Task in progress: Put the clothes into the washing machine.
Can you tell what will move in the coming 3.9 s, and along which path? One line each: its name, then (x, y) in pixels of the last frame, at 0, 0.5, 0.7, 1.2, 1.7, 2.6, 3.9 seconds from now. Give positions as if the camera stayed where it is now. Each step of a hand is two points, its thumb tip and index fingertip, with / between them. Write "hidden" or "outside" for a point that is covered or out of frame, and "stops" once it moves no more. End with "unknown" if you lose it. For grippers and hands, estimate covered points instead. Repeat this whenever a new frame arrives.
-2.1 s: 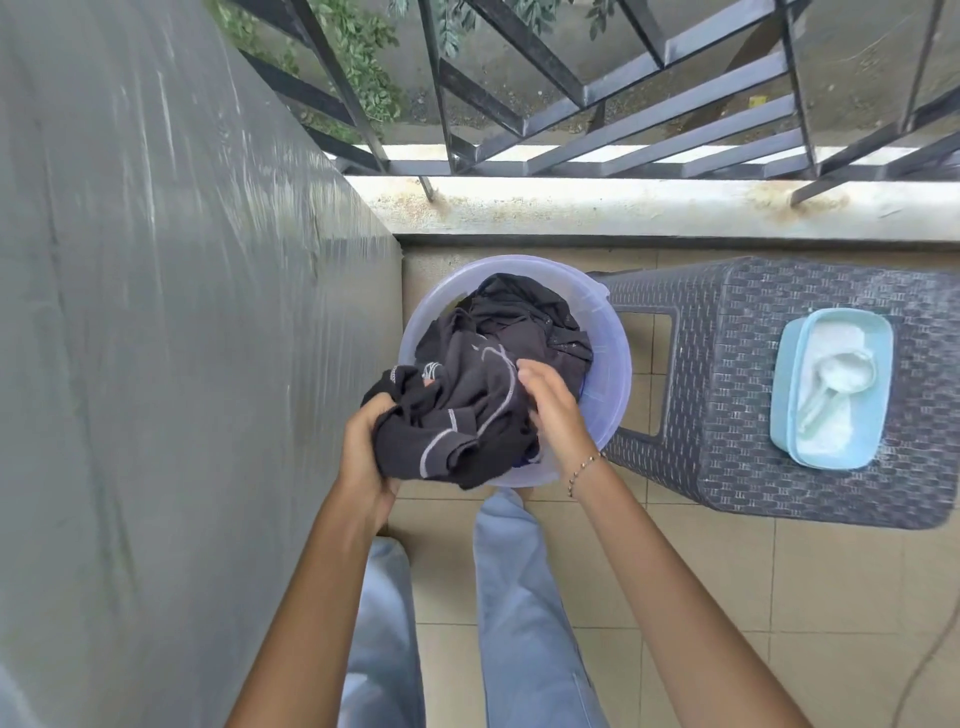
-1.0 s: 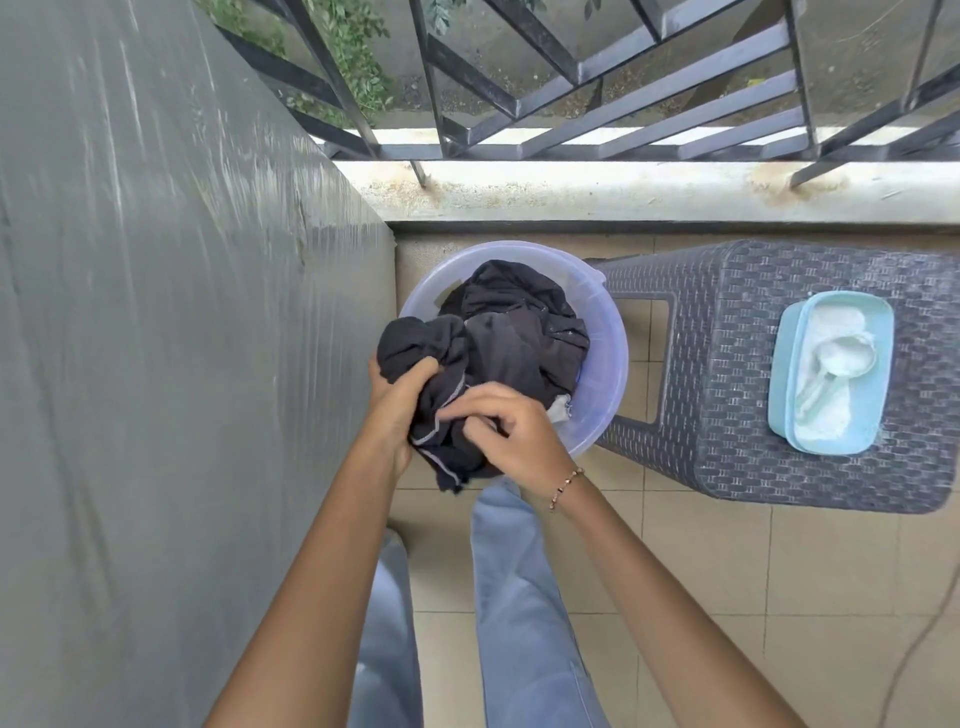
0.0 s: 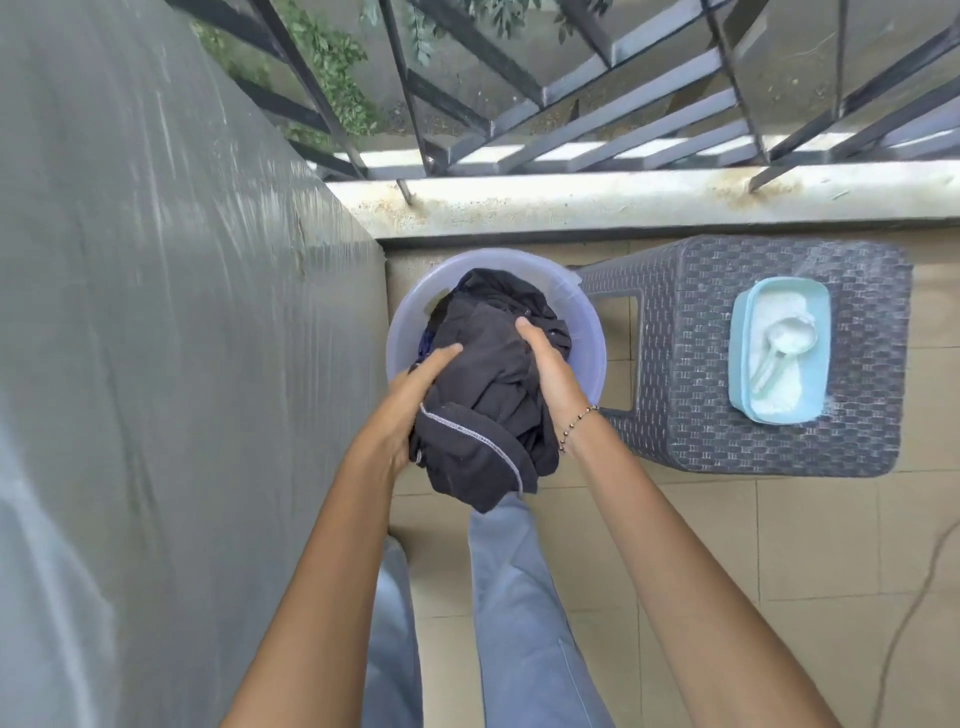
dark garment with white stitching: (480, 405) (477, 269) (317, 220) outside outside outside outside
black shorts with white pocket and yellow tag: (507, 291) (507, 291) (507, 291) (507, 291) (507, 291) (507, 291) (505, 329)
left hand: (464, 347)/(473, 354) (346, 164)/(422, 192) outside unknown
right hand: (514, 322)/(490, 335) (501, 236)/(452, 237) unknown

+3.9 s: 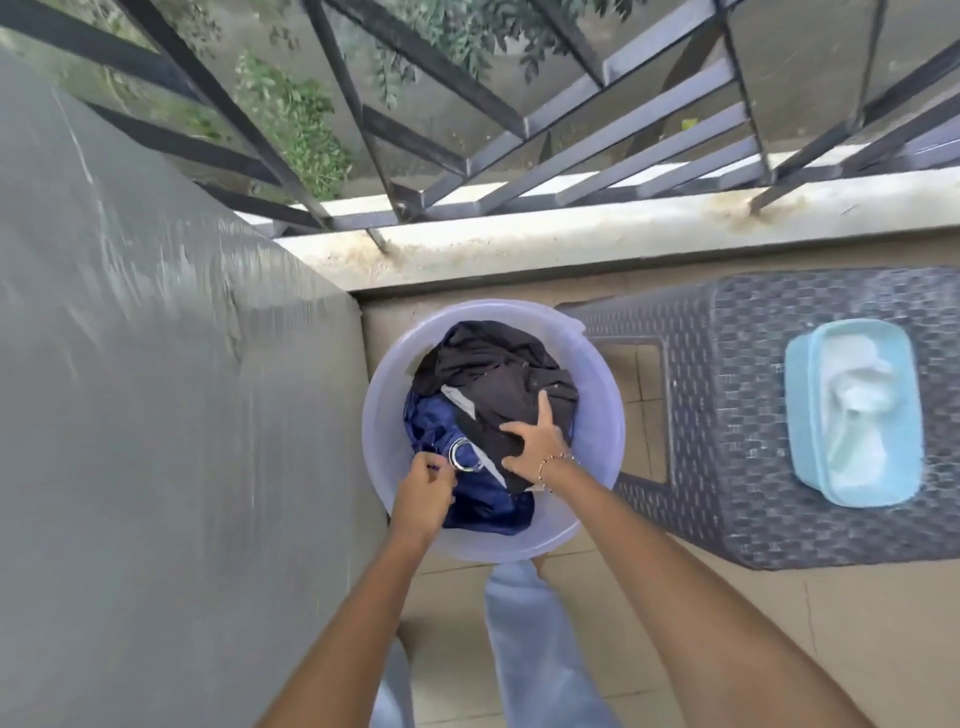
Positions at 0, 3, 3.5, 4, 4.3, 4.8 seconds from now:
black shorts with white pocket and yellow tag: (502, 383) (468, 467) hidden hidden hidden hidden
right hand: (502, 460)/(500, 429) (592, 415)/(574, 391) unknown

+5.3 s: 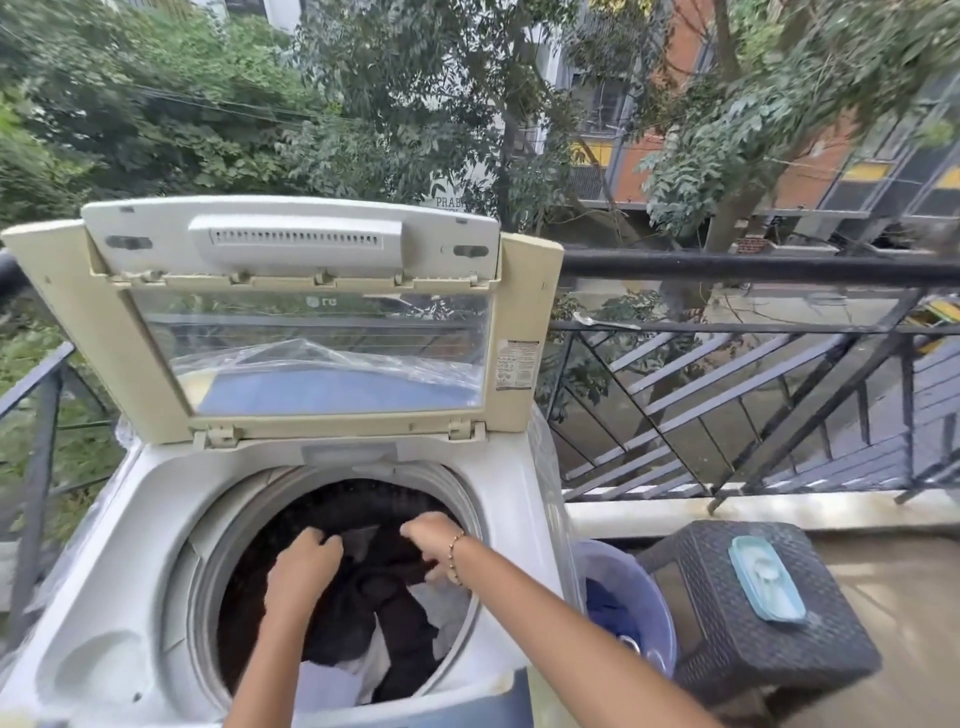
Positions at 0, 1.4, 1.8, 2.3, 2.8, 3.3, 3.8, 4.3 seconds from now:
blue curtain with metal eyelets: (610, 612) (610, 612) (610, 612) (601, 586) (610, 570) (621, 577) (632, 588) (632, 584)
left hand: (336, 540)/(320, 539) (575, 641)/(581, 646) (566, 644)/(571, 647) (597, 641)/(583, 619) (637, 591)/(618, 601) (577, 587)/(584, 580) (599, 633)/(605, 589) (622, 583)/(623, 587)
right hand: (402, 534)/(401, 543) (629, 659)/(622, 663) (608, 635)/(615, 640) (606, 611)/(599, 606) (616, 612)/(603, 592) (655, 591)/(658, 587) (643, 609)/(651, 596) (641, 622)/(630, 566)

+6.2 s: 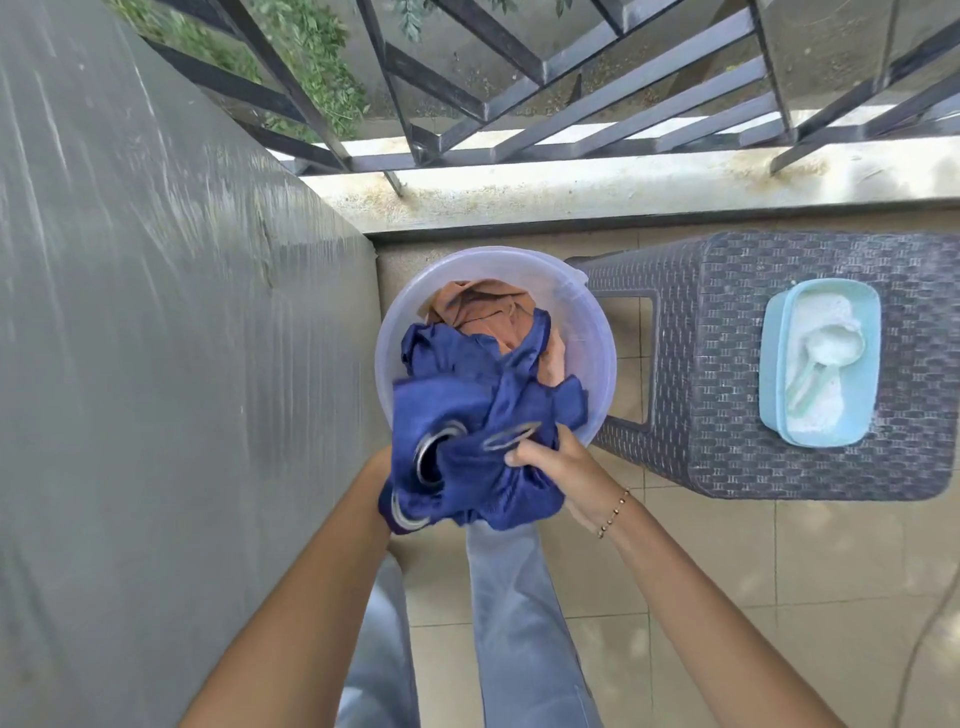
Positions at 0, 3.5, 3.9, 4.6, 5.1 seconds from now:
blue curtain with metal eyelets: (477, 428) hidden (476, 412) (511, 321) (196, 132)

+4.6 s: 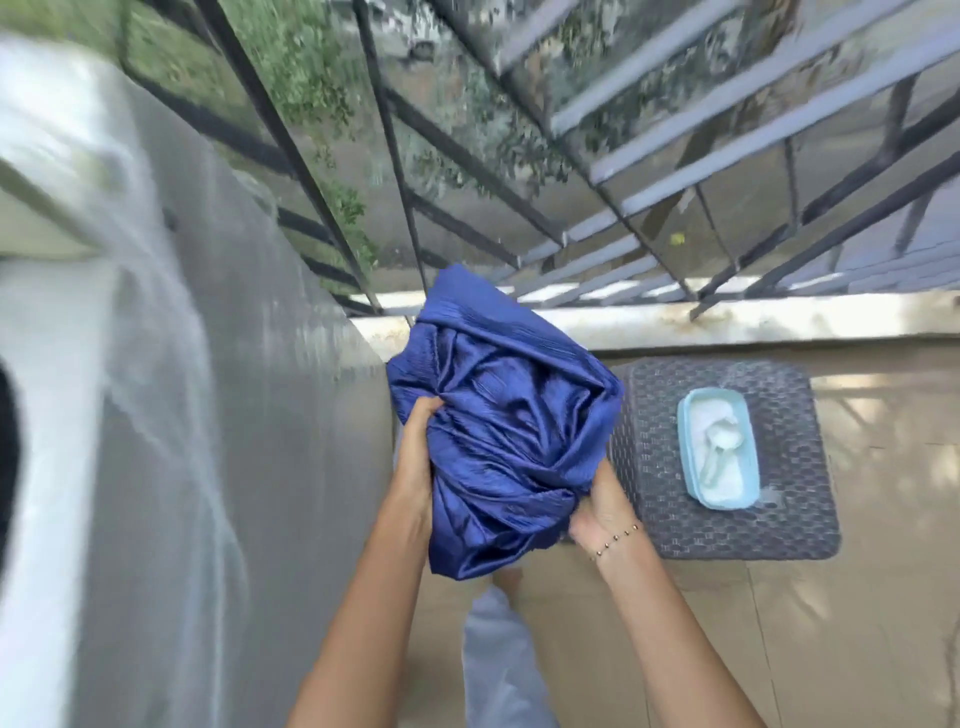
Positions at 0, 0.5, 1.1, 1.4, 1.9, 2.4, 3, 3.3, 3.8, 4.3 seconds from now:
blue curtain with metal eyelets: (502, 420) (424, 334) outside (6, 558) (6, 558) (6, 558) hidden hidden hidden hidden
salmon-orange garment: (493, 473) (493, 473) (493, 473) (493, 473) (493, 473) (493, 473) (493, 473) (484, 465) (486, 452) (480, 462)
left hand: (456, 402)/(483, 407) (129, 331)/(44, 426) outside outside outside (443, 452)/(450, 439) (439, 499)/(449, 490) (441, 499)/(452, 491) (469, 466)/(473, 478) (504, 507)/(502, 503)
right hand: (575, 416)/(537, 424) (525, 419)/(477, 405) outside outside (298, 509)/(206, 531) (555, 470)/(535, 472) (508, 501)/(504, 486) (505, 485)/(496, 470) (483, 510)/(473, 521) (477, 472)/(493, 482)

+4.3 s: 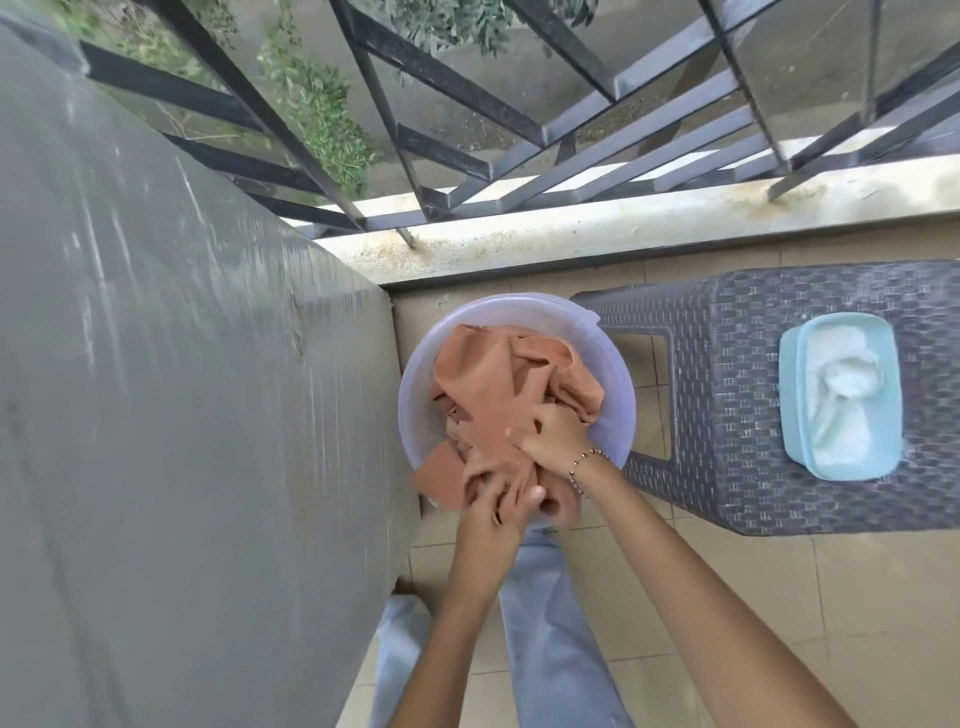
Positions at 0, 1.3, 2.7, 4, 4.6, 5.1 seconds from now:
salmon-orange garment: (502, 413) (552, 422) (507, 452) (558, 427) (540, 455) (533, 477)
left hand: (538, 484)/(535, 475) (463, 485)/(487, 479) (480, 548)/(475, 497) (480, 479)/(486, 474) (439, 452)/(490, 440) (492, 475)/(521, 475)
right hand: (500, 431)/(520, 442) (583, 432)/(603, 438) (483, 584)/(473, 431) (613, 439)/(635, 469) (525, 534)/(549, 499) (564, 465)/(619, 439)

